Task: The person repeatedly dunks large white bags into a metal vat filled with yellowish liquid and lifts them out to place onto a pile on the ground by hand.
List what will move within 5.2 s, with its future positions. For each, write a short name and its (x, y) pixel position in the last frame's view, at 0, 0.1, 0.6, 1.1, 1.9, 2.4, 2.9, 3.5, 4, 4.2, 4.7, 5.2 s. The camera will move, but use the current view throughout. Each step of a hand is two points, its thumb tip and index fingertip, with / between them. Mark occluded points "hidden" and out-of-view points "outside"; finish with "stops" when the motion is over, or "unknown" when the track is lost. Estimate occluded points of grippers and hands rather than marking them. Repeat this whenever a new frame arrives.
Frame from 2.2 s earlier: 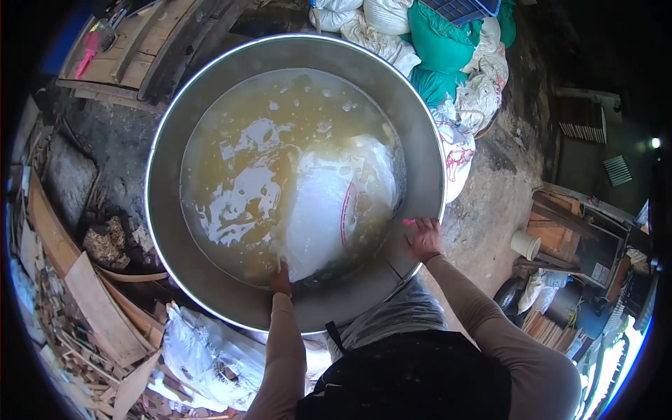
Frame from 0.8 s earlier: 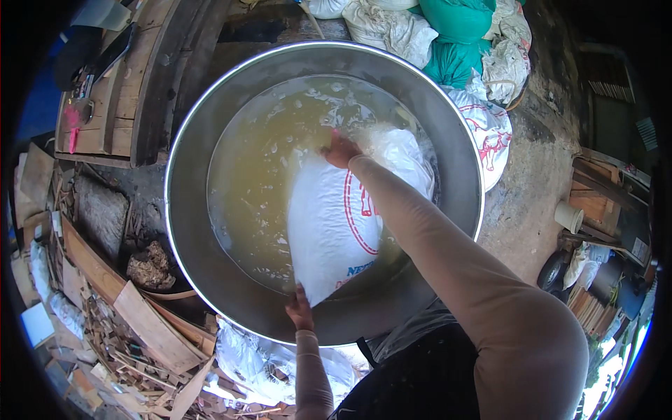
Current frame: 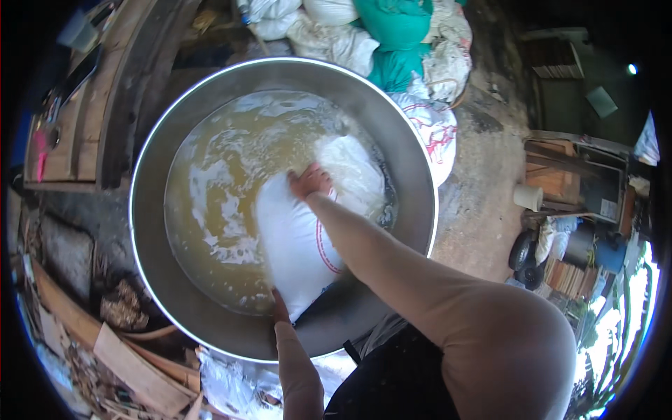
white sack with red print: (298, 241) (299, 239) (299, 246) (307, 244) (309, 239) (301, 242) (299, 243) (296, 243) (298, 239) (303, 243) (311, 273) (326, 315)
left hand: (277, 282)/(283, 284) (279, 283)/(286, 285) (282, 291)/(276, 295) (280, 290)/(276, 291) (291, 288)/(289, 297) (270, 289)/(258, 297) (282, 249)/(264, 247) (266, 233)/(247, 241) (267, 234)/(255, 241) (268, 262)/(264, 259) (268, 310)/(268, 308) (260, 361)/(257, 352)
right hand: (293, 167)/(319, 162) (293, 166)/(318, 160) (309, 196)/(323, 198) (332, 202)/(330, 197) (326, 180)/(328, 178) (329, 200)/(340, 192) (326, 215)/(334, 208) (329, 214)/(336, 207) (329, 208)/(331, 211) (335, 218)/(338, 224) (356, 251)/(361, 252) (368, 295)/(375, 275)

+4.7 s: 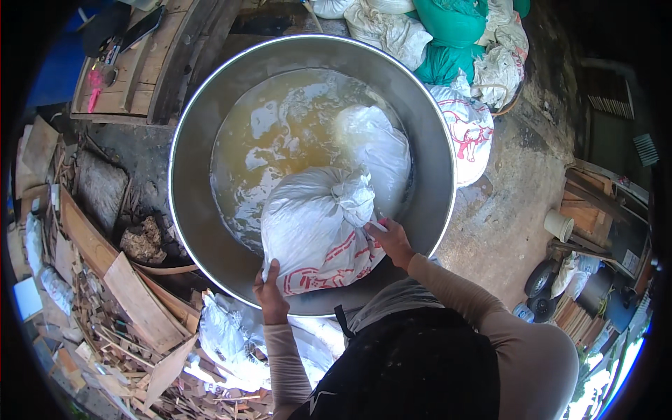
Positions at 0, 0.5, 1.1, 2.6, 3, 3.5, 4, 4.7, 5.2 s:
white sack with red print: (318, 231) (307, 256) (324, 250) (513, 249) (462, 231) (432, 213) (427, 200) stops
left hand: (273, 259)/(274, 258) (253, 302)/(253, 295) (272, 293)/(268, 284) (500, 246)/(500, 245) (451, 225)/(449, 226) (430, 197)/(425, 192) (420, 236)/(416, 227) (330, 281)/(321, 273) (215, 257)/(196, 264)
right hand: (367, 224)/(372, 227) (365, 261)/(377, 246) (381, 254)/(388, 237) (533, 271)/(532, 266) (484, 252)/(484, 250) (436, 237)/(434, 235) (459, 231)/(464, 230) (468, 266)/(467, 262) (458, 258)/(459, 250)

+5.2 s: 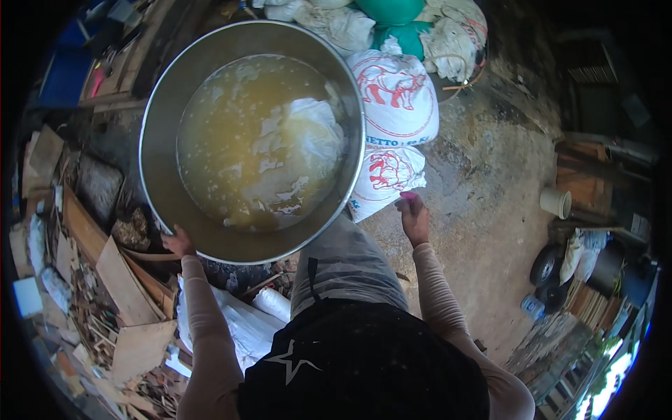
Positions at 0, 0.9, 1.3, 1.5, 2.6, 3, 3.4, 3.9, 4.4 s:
white sack with red print: (313, 134) (320, 139) (319, 141) (314, 156) (305, 167) (315, 169) (297, 171) (300, 168) (292, 171)
left hand: (174, 221)/(158, 229) (176, 236)/(168, 246) (179, 236)/(175, 241) (179, 234)/(173, 239) (276, 199)/(273, 204) (276, 192)/(278, 206) (263, 199)/(264, 212) (267, 200)/(266, 212) (247, 212)/(249, 222)
right hand: (401, 200)/(402, 193) (302, 161)/(323, 145) (299, 159)/(317, 149) (292, 153)/(314, 144) (307, 144)/(336, 140) (324, 126)/(342, 128) (321, 133)/(337, 134) (310, 126)/(345, 127) (336, 134)/(346, 133)

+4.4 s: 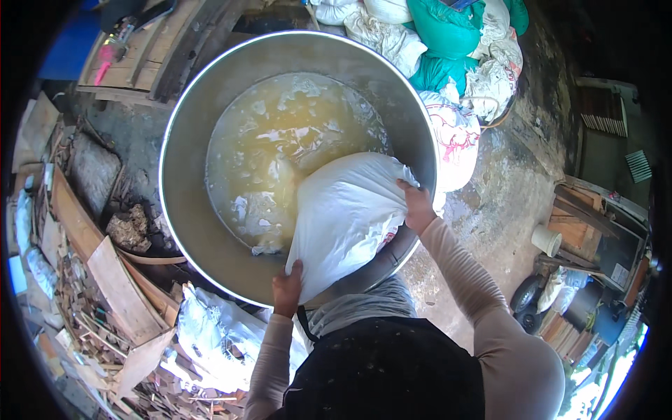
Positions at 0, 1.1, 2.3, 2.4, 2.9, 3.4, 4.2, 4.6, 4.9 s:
white sack with red print: (346, 218) (370, 314) (363, 285) (365, 283) (365, 287) (363, 286) (362, 283) (362, 287) (346, 274)
left hand: (298, 259)/(295, 265) (343, 350)/(338, 342) (339, 324)/(311, 331) (345, 323)/(317, 333) (354, 326)/(327, 337) (356, 325)/(329, 338) (357, 323)/(332, 336) (352, 325)/(324, 337) (321, 329)/(309, 327)
right hand: (395, 187)/(401, 183) (440, 313)/(442, 284) (401, 286)/(415, 258) (402, 283)/(416, 255) (403, 280)/(418, 253) (402, 277)/(418, 250) (403, 277)/(418, 249) (425, 260)/(424, 244) (425, 240)/(414, 241)

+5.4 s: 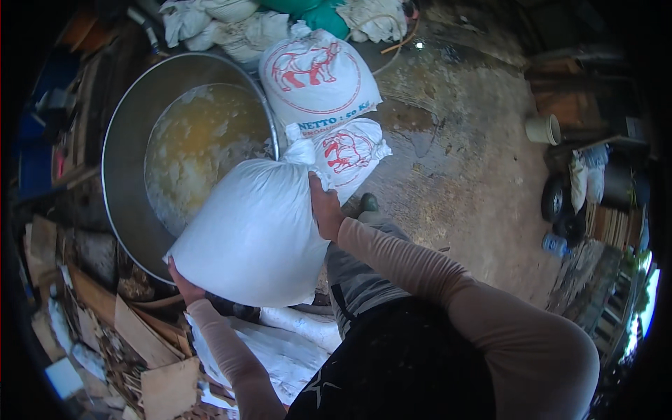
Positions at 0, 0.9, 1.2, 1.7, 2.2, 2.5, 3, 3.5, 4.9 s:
white sack with red print: (257, 233) (352, 178) (392, 131) (414, 111) (393, 108) stops
white sack with red print: hidden hidden hidden hidden hidden (197, 200) (197, 200) (199, 192) (220, 190)
left hand: (169, 258)/(180, 246) (292, 220)/(289, 205) (342, 164)/(336, 156) (344, 258)/(341, 251) (348, 220)/(345, 212) (275, 216)/(272, 207) (227, 199)/(229, 205) (230, 183)/(230, 192) (230, 188)/(231, 191)
right hand: (314, 170)/(322, 192) (391, 146)/(383, 139) (426, 104)/(421, 106) (405, 116)/(406, 105) (392, 116)/(394, 98) (340, 161)/(336, 153) (270, 154)/(268, 143) (273, 162)/(271, 150) (254, 171)/(257, 162)

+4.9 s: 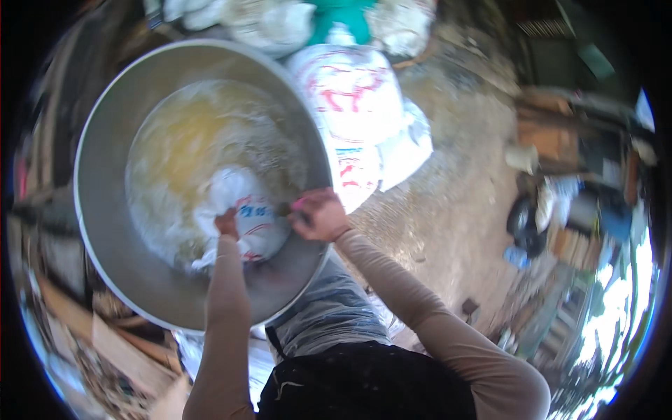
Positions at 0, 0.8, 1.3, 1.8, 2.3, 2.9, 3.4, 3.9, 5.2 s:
white sack with red print: (242, 213) (255, 195) (253, 196) (254, 188) (249, 188) (269, 195) (253, 205) (217, 280) (465, 301)
left hand: (244, 205)/(243, 206) (249, 179)/(245, 177) (240, 206)/(233, 209) (266, 203)/(260, 199) (276, 231)/(273, 226) (264, 232)/(268, 227) (246, 237)/(248, 232) (178, 278)/(178, 264) (392, 242)/(388, 226)
right hand: (305, 217)/(308, 207) (309, 219)/(311, 209) (326, 209)/(329, 204) (329, 212)/(333, 207) (261, 178)/(261, 156) (296, 168)/(304, 158) (294, 181)/(311, 169) (278, 234)/(292, 222) (470, 282)/(468, 276)

